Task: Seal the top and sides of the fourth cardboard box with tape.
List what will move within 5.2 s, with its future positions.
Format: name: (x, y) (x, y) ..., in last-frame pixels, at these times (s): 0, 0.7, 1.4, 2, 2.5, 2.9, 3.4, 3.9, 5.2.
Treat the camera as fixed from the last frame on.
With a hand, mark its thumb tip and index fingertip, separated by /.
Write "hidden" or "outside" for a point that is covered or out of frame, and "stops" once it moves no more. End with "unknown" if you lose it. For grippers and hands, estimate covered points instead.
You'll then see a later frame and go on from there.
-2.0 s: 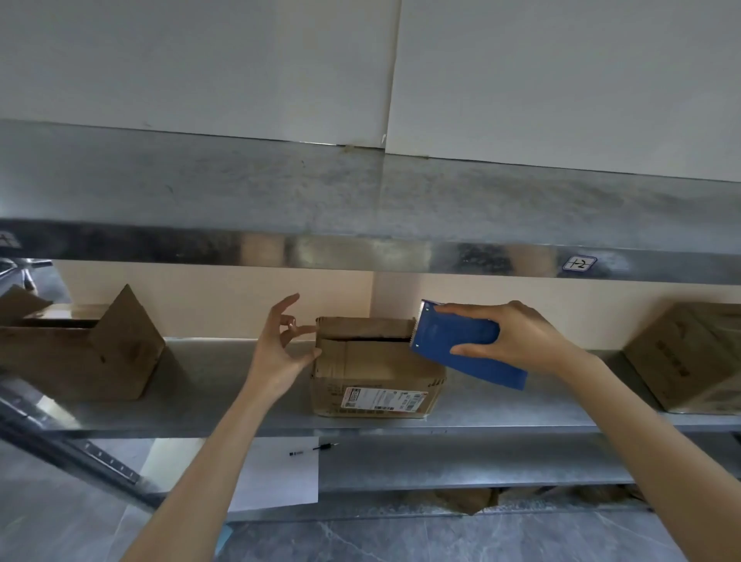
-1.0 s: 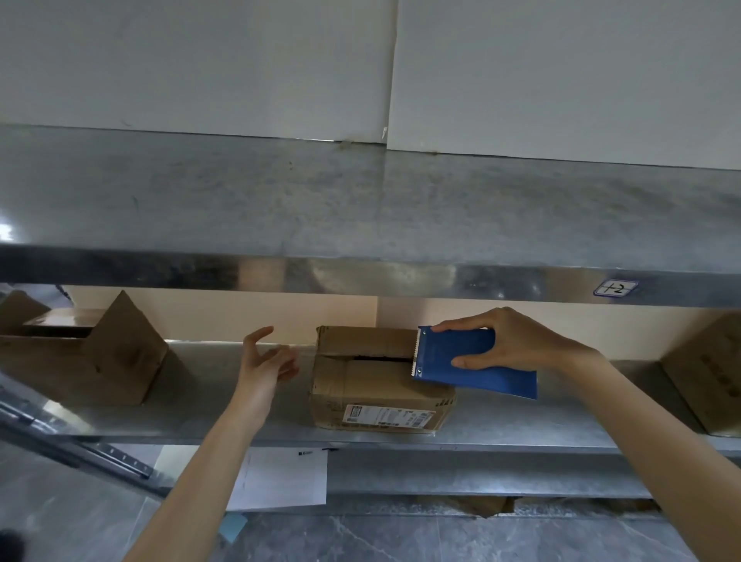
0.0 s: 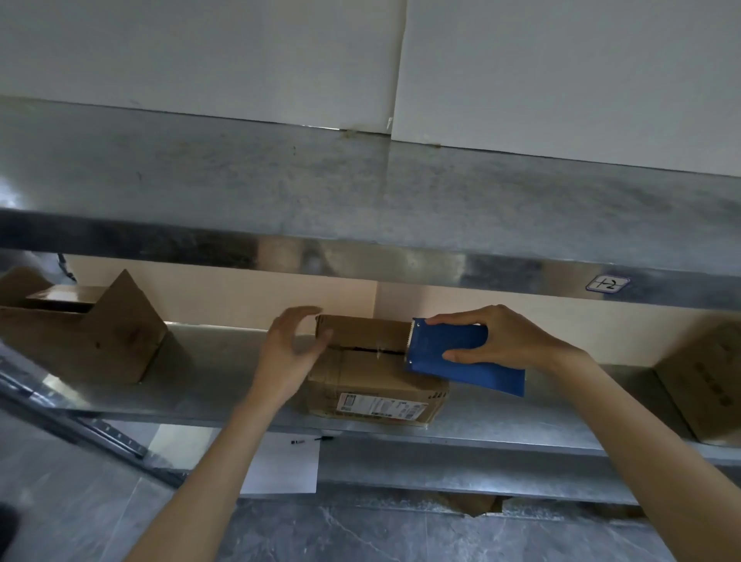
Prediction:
blue tape dispenser: (464, 355) (461, 354) (472, 359) (481, 357) (489, 342) (511, 349) (533, 353) (520, 356) (475, 372)
left hand: (333, 332)/(321, 309) (381, 392)/(367, 318) (381, 392)/(366, 319) (381, 393)/(366, 319) (380, 395)/(367, 321) (381, 393)/(369, 319) (381, 394)/(371, 317) (381, 395)/(367, 318) (382, 396)/(364, 320)
right hand: (444, 353)/(427, 317) (448, 352)/(431, 314) (465, 351)/(441, 325) (466, 351)/(438, 322) (472, 346)/(440, 313) (499, 357)/(463, 321) (521, 361)/(484, 328) (499, 367)/(467, 337) (456, 373)/(463, 334)

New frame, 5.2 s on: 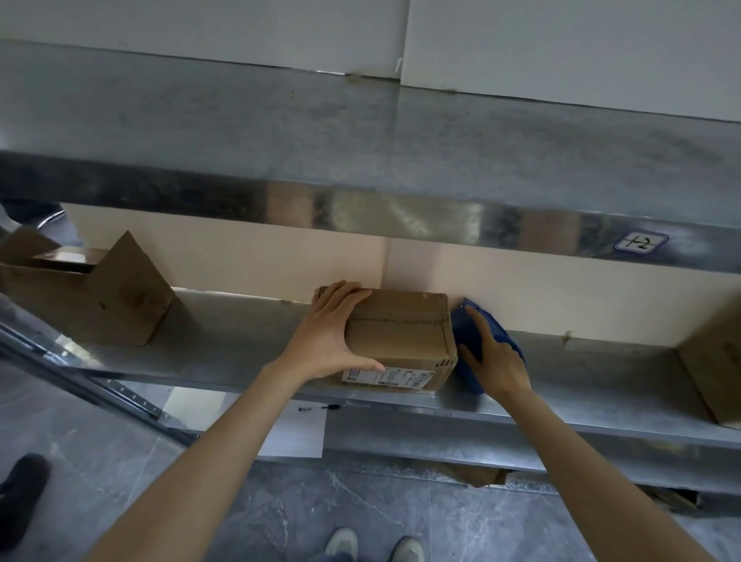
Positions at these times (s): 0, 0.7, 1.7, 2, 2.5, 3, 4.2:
left hand: (385, 366)/(369, 289) (378, 353)/(365, 290) (377, 354)/(364, 292) (377, 354)/(364, 291) (377, 354)/(364, 291) (375, 356)/(374, 291) (378, 345)/(359, 289)
right hand: (464, 346)/(474, 306) (445, 295)/(443, 273) (455, 310)/(447, 299) (446, 312)/(431, 308) (462, 321)/(461, 289) (392, 325)/(384, 294) (396, 319)/(406, 288)

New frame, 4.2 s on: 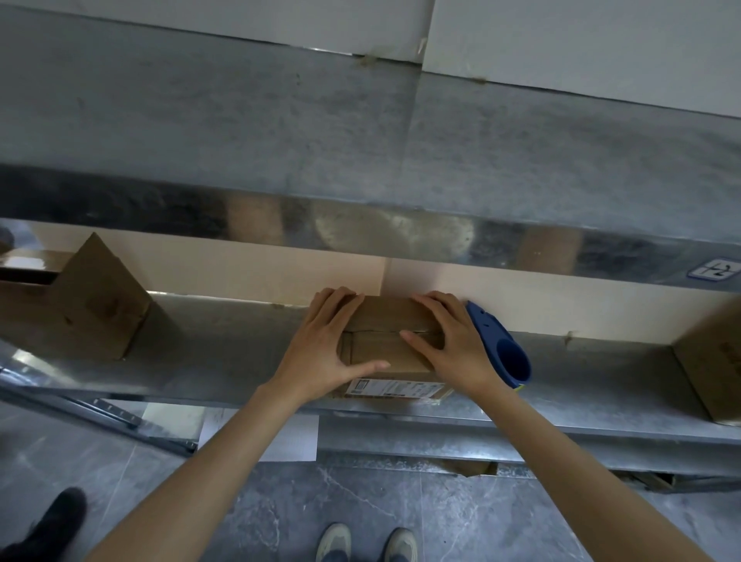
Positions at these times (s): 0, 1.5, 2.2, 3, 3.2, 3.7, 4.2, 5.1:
small cardboard box with white label: (388, 346) (389, 346) (389, 347) (380, 350) (379, 360) (394, 360) stops
left hand: (388, 360)/(362, 296) (386, 366)/(372, 301) (386, 382)/(361, 294) (343, 347)/(342, 312) (366, 353)/(341, 313) (387, 361)/(347, 332) (390, 371)/(360, 346) (387, 377)/(365, 350)
right hand: (404, 329)/(413, 294) (417, 315)/(415, 295) (428, 308)/(423, 292) (423, 339)/(416, 310) (417, 351)/(407, 322) (473, 342)/(459, 321) (482, 371)/(474, 335) (494, 376)/(461, 340)

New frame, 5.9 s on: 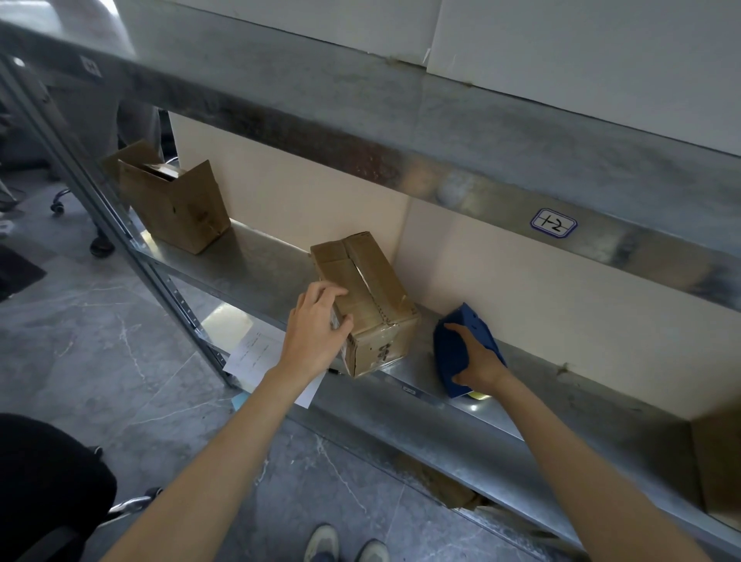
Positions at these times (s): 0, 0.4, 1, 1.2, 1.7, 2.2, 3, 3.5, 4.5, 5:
blue tape dispenser: (467, 351) (479, 345) (434, 321) (415, 323) (401, 331) (407, 345) (454, 385) (450, 374) (461, 367) (461, 362)
left hand: (352, 315)/(346, 291) (351, 317)/(347, 294) (356, 281)/(361, 266) (358, 277)/(375, 263) (352, 305)/(372, 287) (346, 306)/(350, 273) (345, 339)/(336, 315) (353, 338)/(351, 311) (370, 330)/(370, 317) (383, 352)/(373, 304)
right hand: (457, 376)/(446, 325) (461, 351)/(462, 316) (423, 328)/(426, 284) (409, 336)/(401, 290) (398, 347)/(379, 305) (403, 358)/(383, 318) (444, 393)/(425, 351) (438, 381)/(421, 341) (452, 378)/(435, 337) (451, 371)/(435, 330)

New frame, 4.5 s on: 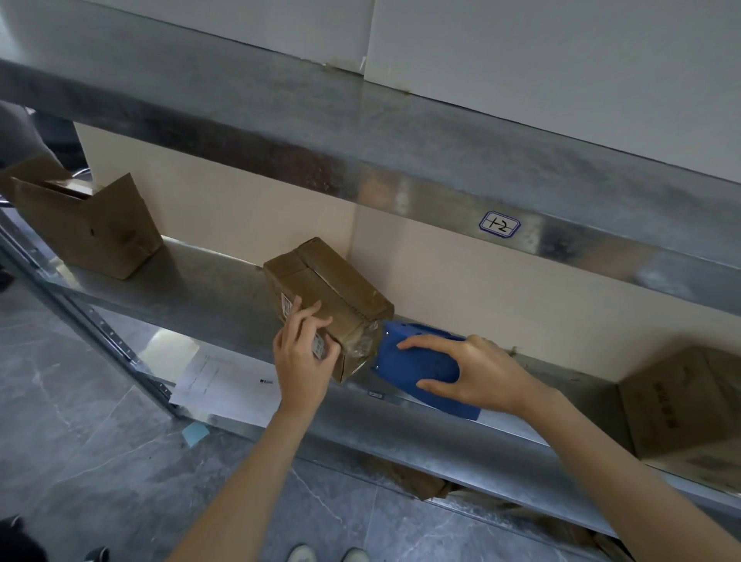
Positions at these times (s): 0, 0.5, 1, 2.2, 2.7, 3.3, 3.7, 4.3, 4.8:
small cardboard box with white label: (330, 307) (328, 307) (312, 310) (302, 308) stops
blue tape dispenser: (426, 367) (424, 363) (379, 364) (413, 321) (373, 325) (381, 336) (385, 327) (391, 331) (386, 324)
left hand: (331, 341)/(330, 328) (347, 361)/(332, 314) (315, 363)/(308, 318) (300, 356)/(287, 311) stops
right hand: (418, 378)/(398, 341) (417, 372)/(397, 333) (381, 372)/(357, 336) (415, 342)/(391, 313) (371, 338)/(351, 310) (384, 341)/(382, 312) (387, 339)/(390, 307) (396, 346)/(393, 305) (346, 340)/(343, 286)

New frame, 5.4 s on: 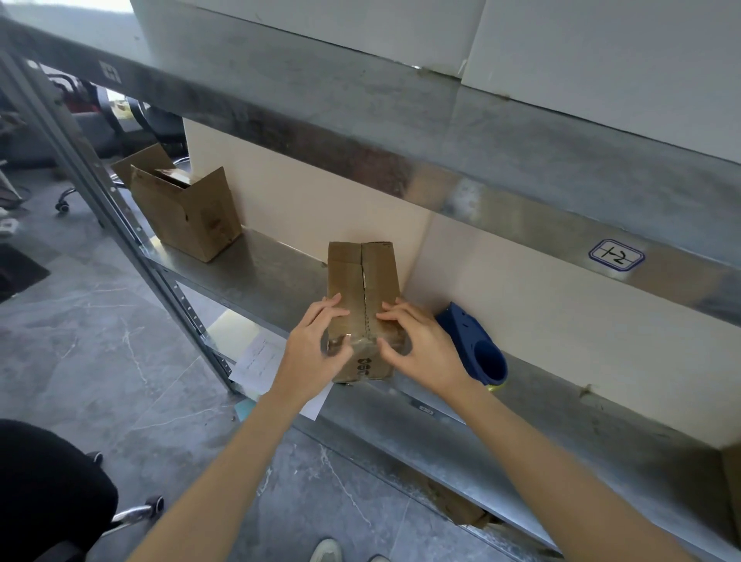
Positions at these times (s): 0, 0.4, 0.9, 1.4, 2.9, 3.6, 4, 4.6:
small cardboard box with white label: (364, 311) (363, 312) (364, 312) (363, 312) (358, 316) (348, 308) (344, 306) (314, 304)
left hand: (351, 338)/(351, 315) (338, 331)/(348, 312) (329, 336)/(348, 312) (334, 333)/(347, 311) (362, 369)/(353, 323) (340, 333)/(326, 294) (304, 331)/(303, 300) (339, 353)/(322, 330)
right hand: (378, 340)/(381, 314) (392, 324)/(381, 314) (397, 338)/(380, 312) (397, 326)/(386, 305) (409, 336)/(388, 310) (370, 353)/(381, 302) (400, 314)/(390, 295) (382, 324)/(383, 299)

